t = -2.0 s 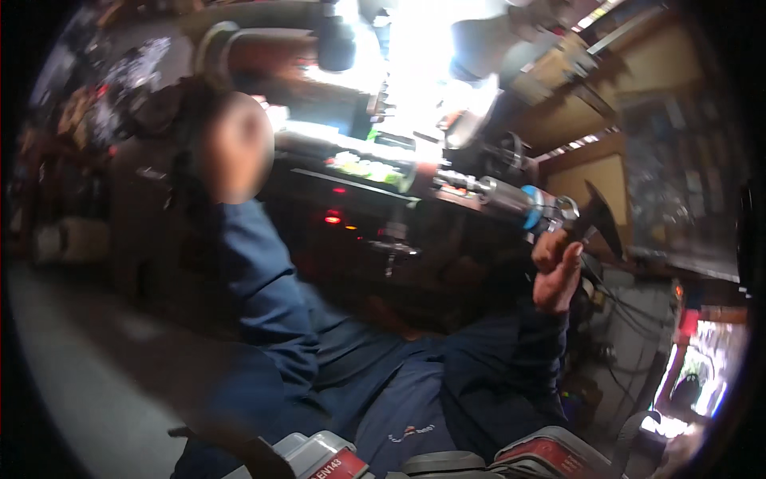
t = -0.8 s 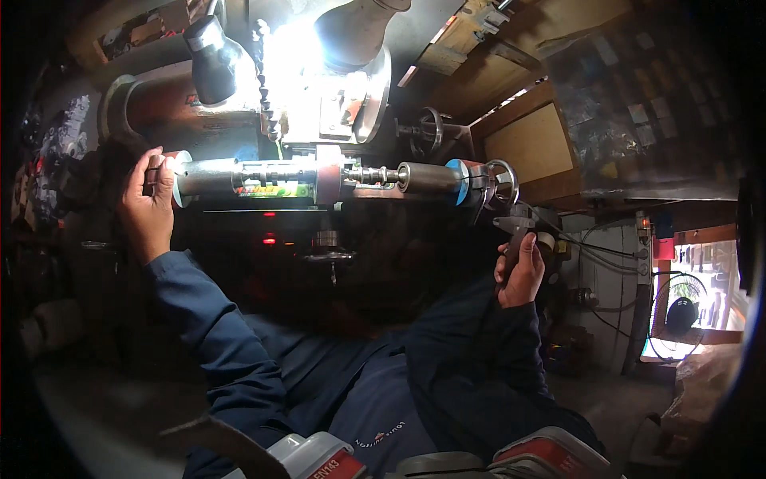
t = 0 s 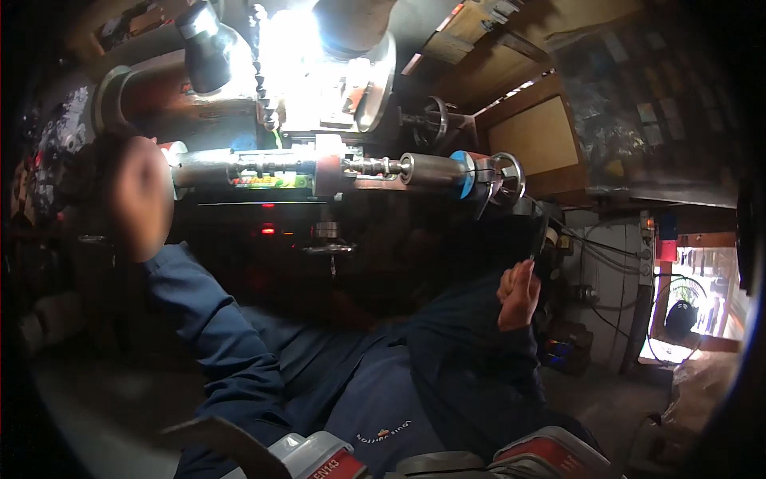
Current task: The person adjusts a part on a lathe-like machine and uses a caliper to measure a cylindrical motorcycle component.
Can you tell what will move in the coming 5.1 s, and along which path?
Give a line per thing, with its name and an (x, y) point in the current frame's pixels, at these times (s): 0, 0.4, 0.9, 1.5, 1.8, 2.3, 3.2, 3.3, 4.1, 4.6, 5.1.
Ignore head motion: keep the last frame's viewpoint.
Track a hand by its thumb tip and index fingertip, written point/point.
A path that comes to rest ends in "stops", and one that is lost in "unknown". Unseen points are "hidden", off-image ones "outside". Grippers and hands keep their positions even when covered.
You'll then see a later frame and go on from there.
metal vernier caliper: (537, 243) (558, 214) (545, 168) (551, 170) (480, 153) (308, 201) stops
left hand: (159, 153)/(152, 142) (161, 151)/(153, 140) (160, 154)/(154, 141) (173, 142)/(159, 138) (169, 146)/(156, 143) (170, 155)/(154, 149) stops
right hand: (532, 261)/(516, 285) (554, 222)/(536, 249) (524, 173)/(528, 186) (531, 186)/(530, 185) (472, 210)/(463, 170) (309, 250)/(298, 214) (318, 231)/(293, 245) (320, 229)/(294, 247) (322, 225)/(299, 254) stops

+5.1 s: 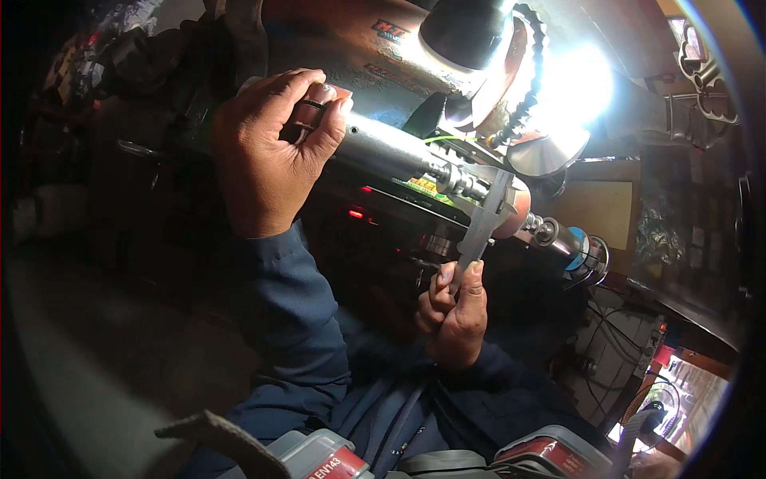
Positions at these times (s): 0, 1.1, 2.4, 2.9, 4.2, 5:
metal vernier caliper: (479, 230) (480, 232) hidden (480, 231) (479, 233) (623, 352)
left hand: (342, 99)/(326, 76) (341, 101)/(324, 75) (340, 101)/(323, 74) (341, 100)/(326, 73) (345, 101)/(333, 76) (254, 65)/(252, 51)

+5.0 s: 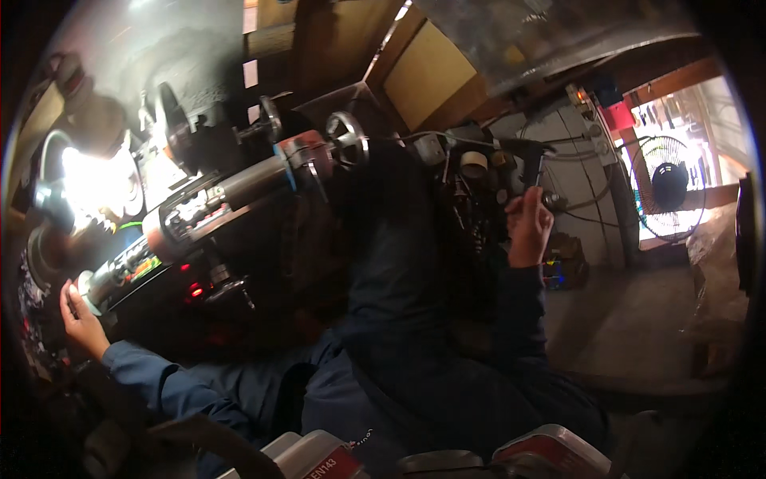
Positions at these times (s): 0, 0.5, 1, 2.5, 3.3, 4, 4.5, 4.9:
metal vernier caliper: (531, 170) (485, 203) hidden hidden hidden hidden hidden hidden
spoked metal handwheel: (347, 140) (347, 140) (347, 140) (347, 140) (347, 140) (361, 119) (357, 120) (349, 119)
left hand: (70, 289)/(68, 281) (62, 293)/(64, 290) (67, 274)/(66, 271) (70, 259)/(73, 263) (74, 260)/(63, 252) (74, 245)/(72, 250) (75, 248)/(71, 251) (73, 259)/(68, 257)
right hand: (532, 190)/(511, 207) (490, 215)/(494, 215) (500, 195)/(498, 193) (224, 295)/(222, 279) (273, 190)/(263, 196) (351, 157)/(349, 142) (355, 154)/(354, 139) (341, 112)/(339, 89)

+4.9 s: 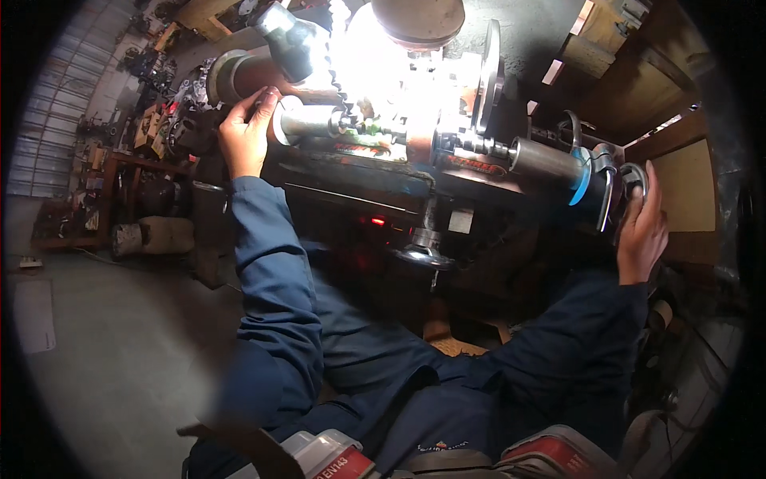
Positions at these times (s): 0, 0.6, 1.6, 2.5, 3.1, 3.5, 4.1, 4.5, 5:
right hand: (640, 187)/(649, 164) (613, 162)/(617, 176) (644, 194)/(652, 171) (604, 228)/(611, 216) (644, 179)/(644, 157) (629, 164)/(627, 171) (601, 167)/(598, 173) (621, 180)/(622, 179) (636, 161)/(627, 159)

